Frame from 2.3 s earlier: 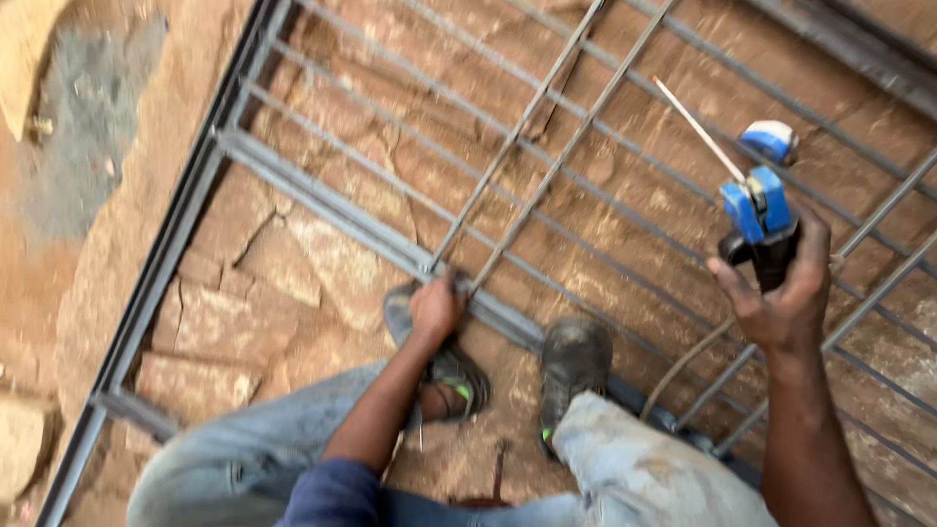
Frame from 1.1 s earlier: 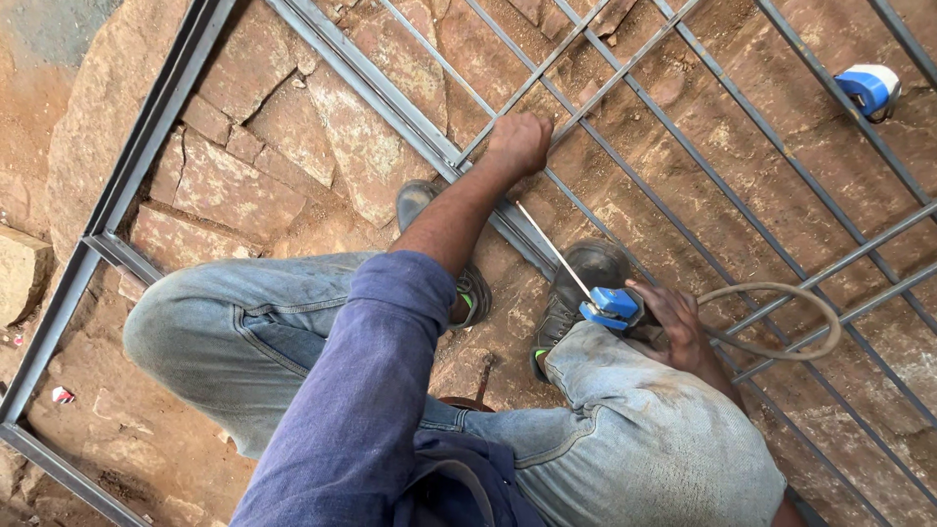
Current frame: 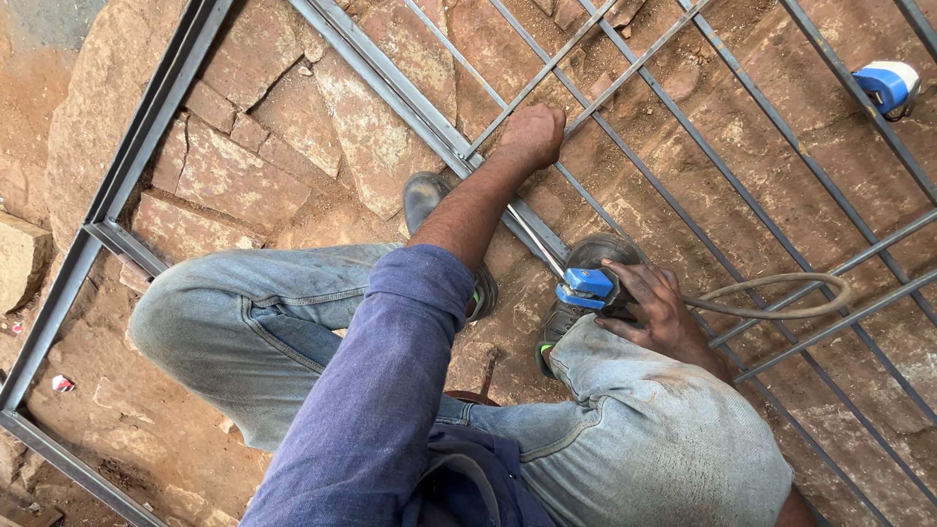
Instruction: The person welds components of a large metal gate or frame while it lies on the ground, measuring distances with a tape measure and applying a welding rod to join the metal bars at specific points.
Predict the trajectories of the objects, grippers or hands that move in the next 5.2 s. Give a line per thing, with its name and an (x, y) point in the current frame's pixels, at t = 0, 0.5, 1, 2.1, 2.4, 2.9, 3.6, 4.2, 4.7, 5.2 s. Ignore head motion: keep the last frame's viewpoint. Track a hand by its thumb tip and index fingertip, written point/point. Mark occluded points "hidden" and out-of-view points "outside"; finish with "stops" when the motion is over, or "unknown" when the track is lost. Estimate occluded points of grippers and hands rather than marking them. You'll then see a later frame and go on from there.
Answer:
blue and black welding electrode holder with rod: (594, 290) (593, 286) (591, 288) (903, 439) outside outside outside outside outside outside
left hand: (546, 137)/(547, 128) (550, 144)/(551, 129) (549, 139)/(551, 128) (452, 140)/(445, 125) (463, 212)/(461, 191) (501, 196)/(492, 166) (466, 256)/(426, 218) (489, 296)/(471, 250) (465, 331)/(459, 295) (701, 324)/(718, 294)
right hand: (598, 329)/(607, 263) (596, 325)/(604, 259) (597, 326)/(603, 259) (911, 472)/(886, 424) outside/(871, 519) outside outside outside outside outside

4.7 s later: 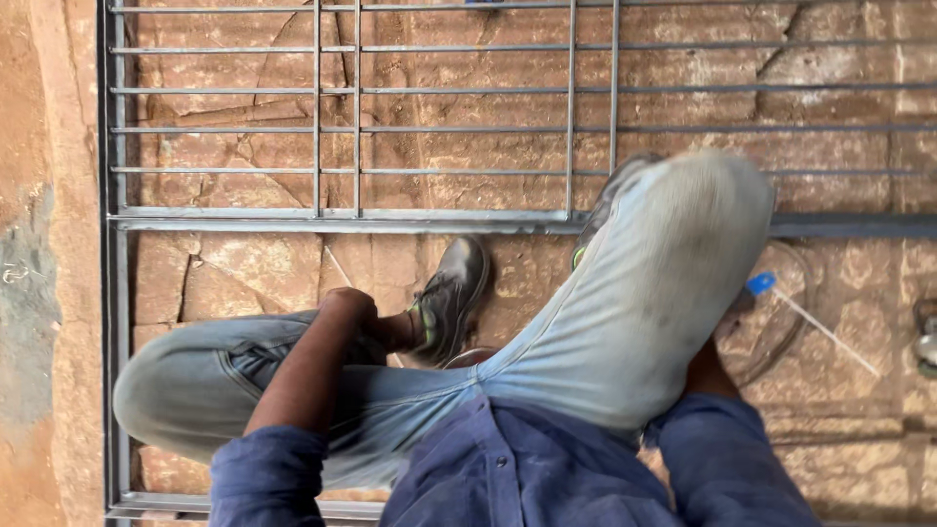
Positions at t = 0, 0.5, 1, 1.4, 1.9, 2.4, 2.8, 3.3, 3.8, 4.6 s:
blue and black welding electrode holder with rod: (748, 293) (725, 235) stops
blue and white tape measure: (483, 3) (483, 3) (477, 16) (565, 39) (609, 58) (573, 131) (573, 111) (572, 107) (572, 107) (540, 155)
left hand: (382, 330)/(365, 316) (495, 178)/(487, 157) (475, 7)/outside (568, 18)/outside (590, 41)/(603, 20) outside (503, 12)/outside (505, 24)/outside (505, 26)/outside (488, 44)/(481, 19)
right hand: (743, 299)/(770, 300) (735, 264)/(760, 258) (674, 148)/(696, 123) (611, 33)/outside (599, 46)/(613, 42) (565, 124)/(564, 117) (566, 99)/(567, 98) (564, 93)/(565, 92) (564, 94)/(565, 93) (531, 140)/(535, 138)

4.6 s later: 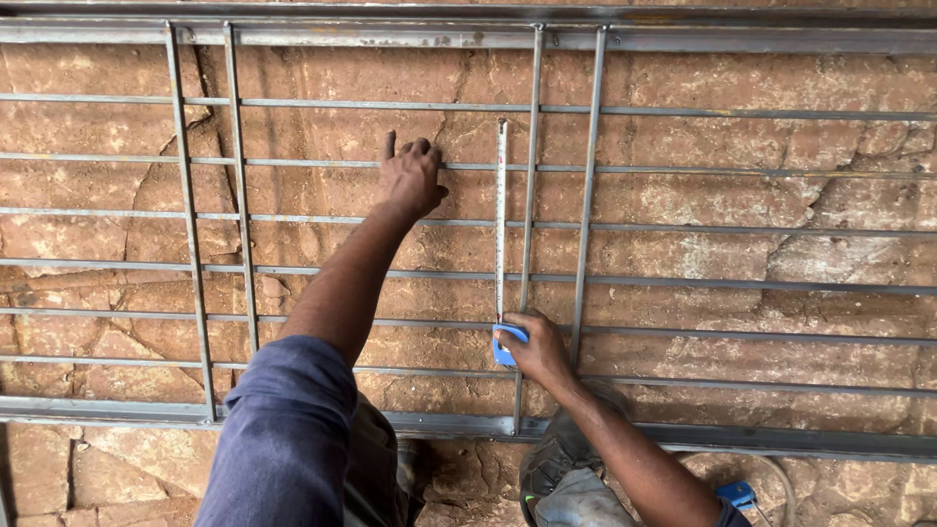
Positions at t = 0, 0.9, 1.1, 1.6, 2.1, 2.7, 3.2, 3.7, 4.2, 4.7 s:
blue and black welding electrode holder with rod: (732, 496) (732, 496) (732, 496) (732, 496) (732, 496) (732, 496) (709, 511) (769, 522) (735, 351) (662, 296)
blue and white tape measure: (508, 344) (504, 336) (504, 338) (505, 337) (526, 352) (695, 497) (647, 515) stops
right hand: (496, 335)/(504, 319) (495, 331)/(504, 318) (494, 330)/(504, 317) (493, 330)/(502, 317) (506, 348)/(508, 331) (655, 469)/(666, 448) (686, 490)/(729, 514) (731, 515)/(757, 525) (707, 372)/(719, 333) (633, 306)/(649, 283)

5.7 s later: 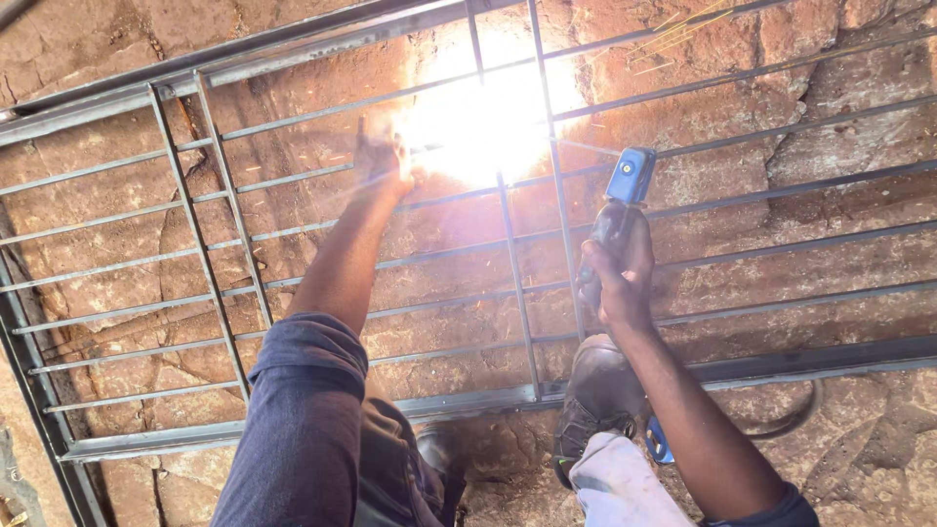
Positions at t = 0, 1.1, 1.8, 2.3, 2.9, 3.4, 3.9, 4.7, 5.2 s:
blue and black welding electrode holder with rod: (615, 220) (619, 217) (618, 215) (687, 217) (682, 212) (685, 210) (686, 210) (708, 190) (527, 175)
left hand: (421, 180)/(400, 133) (423, 182)/(406, 148) (426, 186)/(404, 143) (427, 187)/(404, 143) (427, 185)/(407, 151) (433, 183)/(409, 141) (430, 183)/(412, 142) (358, 116)/(372, 107) (365, 118)/(369, 101)
right hand: (589, 246)/(612, 209) (594, 244)/(612, 216) (593, 242)/(610, 216) (659, 239)/(676, 212) (658, 229)/(668, 216) (659, 230)/(669, 214) (657, 230)/(671, 209) (691, 209)/(703, 174) (547, 210)/(557, 161)

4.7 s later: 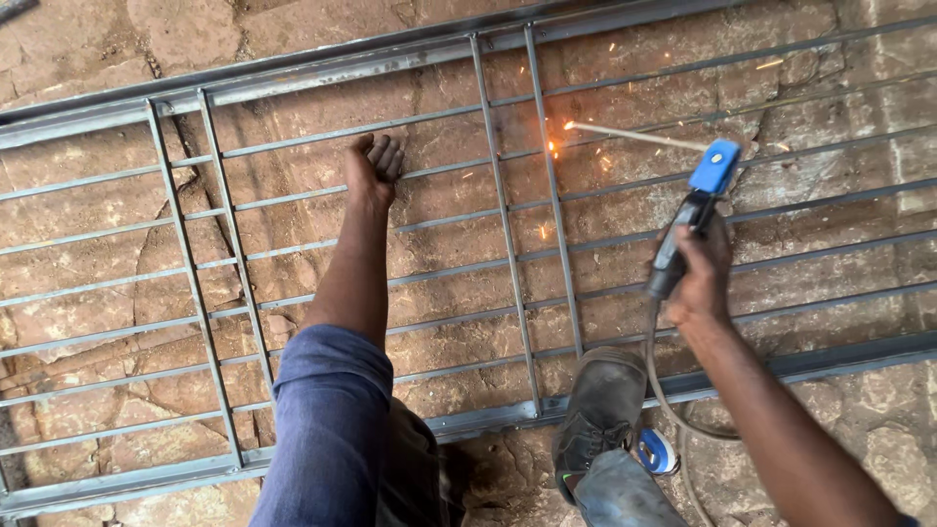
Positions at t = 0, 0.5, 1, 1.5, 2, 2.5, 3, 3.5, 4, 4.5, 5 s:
blue and black welding electrode holder with rod: (695, 209) (549, 187) (436, 222) (433, 219) (431, 212) (435, 210) (435, 212) (437, 209) (477, 188) (475, 191) (476, 197)
right hand: (678, 229)/(685, 200) (556, 225)/(565, 181) (473, 254)/(466, 202) (464, 249)/(460, 200) (469, 246)/(463, 193) (472, 246)/(468, 191) (469, 247)/(464, 194) (473, 243)/(468, 191) (508, 227)/(508, 177) (508, 230)/(507, 177) (509, 240)/(506, 183)

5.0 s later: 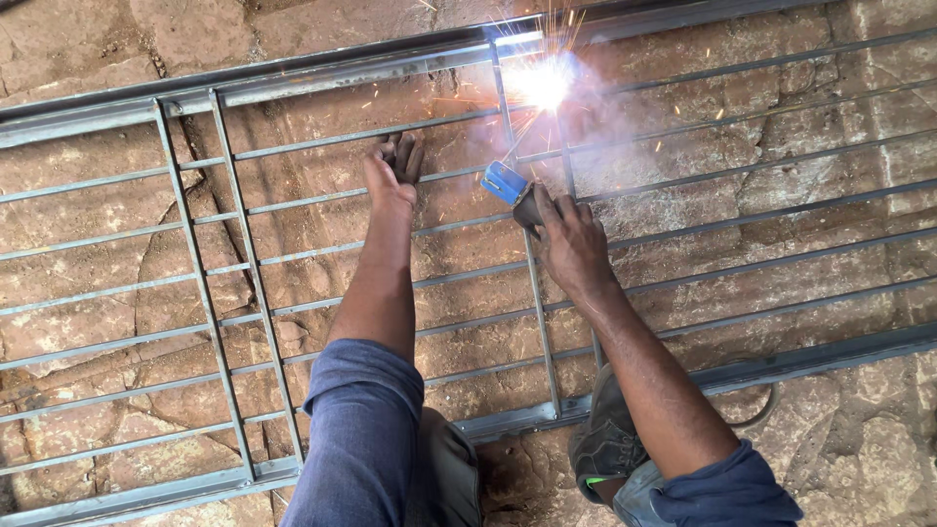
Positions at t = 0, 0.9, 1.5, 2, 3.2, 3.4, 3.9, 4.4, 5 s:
blue and black welding electrode holder with rod: (518, 196) (522, 193) outside (799, 520) (740, 461) (741, 468) (724, 480) stops
blue and white tape measure: hidden hidden (669, 439) (669, 439) (669, 439) (669, 439) (673, 455) (694, 310) (652, 320)
left hand: (387, 148)/(388, 128) (383, 147)/(387, 133) (369, 139)/(384, 131) (481, 232)/(487, 218) (539, 368)/(541, 353) (563, 397)/(560, 377) (644, 419)/(642, 396) (665, 305)/(673, 285) (528, 203)/(516, 214)
right hand: (542, 241)/(544, 183) (543, 228)/(548, 178) outside/(933, 392) (779, 507)/(792, 517) (721, 474)/(748, 475) (713, 474)/(738, 475) (704, 454)/(713, 445) (677, 311)/(686, 291) (645, 317)/(644, 296)

